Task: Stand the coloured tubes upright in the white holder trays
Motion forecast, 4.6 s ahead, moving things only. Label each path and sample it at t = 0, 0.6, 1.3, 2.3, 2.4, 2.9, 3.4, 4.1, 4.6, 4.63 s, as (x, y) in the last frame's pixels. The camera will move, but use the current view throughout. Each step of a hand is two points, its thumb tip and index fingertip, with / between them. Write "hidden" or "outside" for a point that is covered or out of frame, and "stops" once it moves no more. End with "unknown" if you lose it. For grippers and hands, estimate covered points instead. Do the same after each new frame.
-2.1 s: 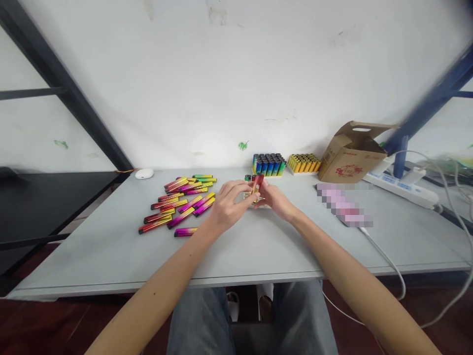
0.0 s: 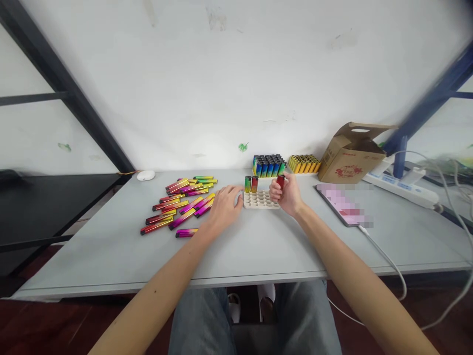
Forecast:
red and gold tube: (280, 186) (281, 186) (274, 188) (264, 184) stops
left hand: (240, 196)/(246, 191) (239, 196)/(243, 190) (240, 198)/(243, 194) (252, 210)/(255, 206) (252, 211)/(255, 207) (251, 209)/(254, 205) (220, 192)/(217, 185) (194, 187)/(196, 183) stops
right hand: (281, 171)/(282, 187) (281, 171)/(283, 185) (274, 174)/(273, 190) (265, 182)/(261, 181) (265, 182)/(260, 181) (264, 189)/(258, 187) (264, 193)/(262, 191) (261, 194)/(261, 190) (262, 191)/(263, 185) (263, 191)/(263, 185)

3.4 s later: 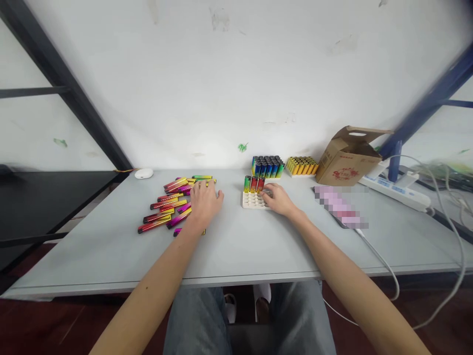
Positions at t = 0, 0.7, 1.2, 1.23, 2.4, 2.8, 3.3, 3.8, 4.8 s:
red and gold tube: hidden hidden hidden hidden hidden (194, 184) (192, 173) (250, 184) (280, 180)
left hand: (219, 191)/(215, 185) (193, 186)/(195, 182) (196, 187)/(198, 183) (196, 187)/(198, 182) (195, 188)/(198, 180) (197, 188)/(195, 182) (194, 177)/(197, 169) (247, 190)/(238, 183) (251, 199)/(250, 216)
right hand: (262, 193)/(260, 191) (259, 195)/(260, 190) (261, 191)/(262, 185) (261, 191)/(262, 185) (263, 191)/(261, 186) (262, 192)/(261, 187) (275, 177)/(268, 175) (261, 186)/(253, 186) (286, 164)/(276, 176)

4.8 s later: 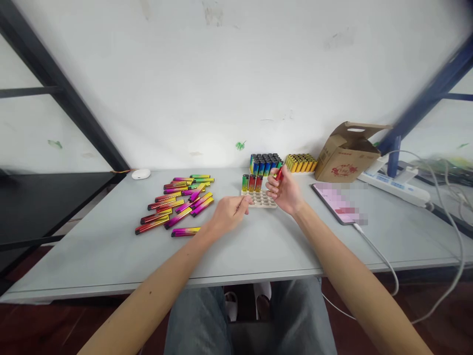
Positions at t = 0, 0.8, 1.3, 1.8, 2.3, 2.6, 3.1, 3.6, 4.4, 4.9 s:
red and gold tube: (278, 178) (276, 185) (270, 187) (273, 185) (268, 181) (267, 182) (265, 184) (258, 184) stops
red and gold tube: hidden hidden hidden hidden hidden hidden hidden hidden (192, 167) (238, 187)
left hand: (248, 198)/(248, 215) (250, 200)/(247, 216) (250, 201)/(246, 216) (250, 201)/(245, 216) (244, 195)/(248, 203) (240, 197)/(240, 195) (239, 198)/(240, 195) (184, 183)/(186, 176) (199, 169)/(199, 166) (236, 181)/(230, 168)
right hand: (284, 162)/(274, 174) (274, 175)/(278, 185) (269, 176)/(271, 188) (275, 169)/(267, 181) (267, 176)/(265, 174) (264, 180)/(262, 178) (262, 188)/(259, 184) (250, 204)/(252, 183) (258, 189)/(266, 166) (243, 195)/(241, 204)

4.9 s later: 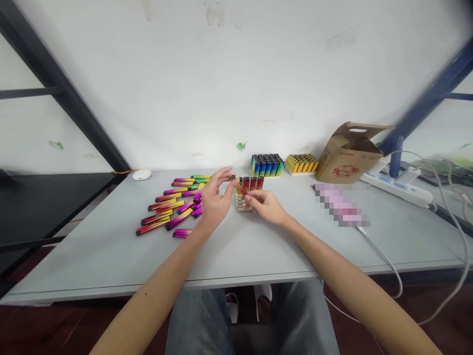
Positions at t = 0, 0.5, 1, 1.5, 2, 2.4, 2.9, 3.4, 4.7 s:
red and gold tube: (239, 188) (258, 184) (275, 179) (276, 185) (273, 188) (270, 188) (265, 189) (278, 178) (266, 185)
left hand: (237, 182)/(231, 169) (254, 198)/(250, 184) (245, 196)/(246, 197) (246, 199)/(247, 200) (246, 199)/(247, 200) (246, 200)/(247, 200) (245, 200)/(247, 201) (243, 199)/(246, 199) (186, 185)/(189, 178)
right hand: (244, 196)/(242, 205) (258, 181)/(249, 180) (274, 172)/(270, 174) (277, 172)/(279, 191) (272, 175)/(275, 190) (268, 178)/(271, 192) (270, 171)/(262, 190) (278, 169)/(271, 170) (264, 181)/(269, 170)

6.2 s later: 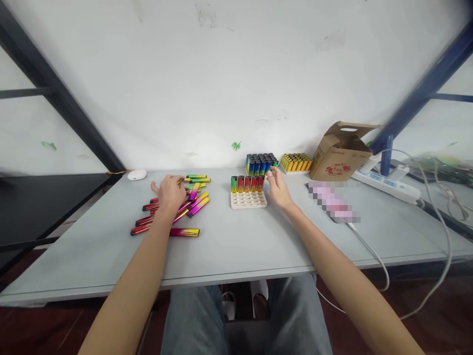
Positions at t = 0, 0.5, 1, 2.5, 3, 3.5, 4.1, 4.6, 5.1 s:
red and gold tube: (182, 180) (228, 178) (263, 183) (266, 185) (262, 187) (258, 187) (256, 186) (248, 186) (246, 188)
left hand: (180, 184)/(185, 180) (227, 179)/(223, 177) (248, 196)/(245, 199) (238, 203)/(230, 195) (240, 208)/(238, 198) (241, 207)/(242, 198) (240, 203)/(242, 199) (243, 209)/(246, 202) (242, 208)/(244, 204)
right hand: (268, 171)/(268, 167) (249, 190)/(248, 179) (265, 168)/(258, 178) (266, 173)/(268, 187) (261, 175)/(263, 188) (258, 177)/(259, 191) (250, 184)/(251, 182) (251, 187)/(254, 178) (249, 187)/(250, 183)

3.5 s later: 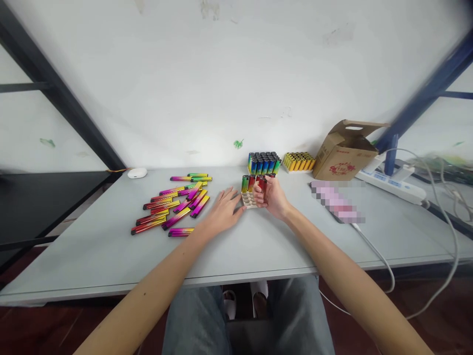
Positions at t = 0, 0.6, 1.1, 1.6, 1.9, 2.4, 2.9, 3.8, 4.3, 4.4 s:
red and gold tube: (262, 186) (260, 185) (252, 185) (250, 187) stops
red and gold tube: hidden hidden hidden hidden hidden hidden hidden (166, 195) (166, 191) (165, 185)
left hand: (244, 207)/(245, 197) (243, 203)/(245, 198) (246, 209)/(249, 201) (244, 207)/(247, 203) (243, 207)/(248, 203) (240, 204)/(246, 199) (198, 180)/(201, 178) (177, 197)/(174, 195) (173, 189)/(173, 191) (170, 184)/(170, 185)
right hand: (262, 175)/(263, 190) (254, 183)/(254, 181) (254, 186)/(257, 177) (253, 186)/(254, 181) (251, 187)/(250, 182) (255, 189)/(247, 177) (257, 190)/(249, 178) stops

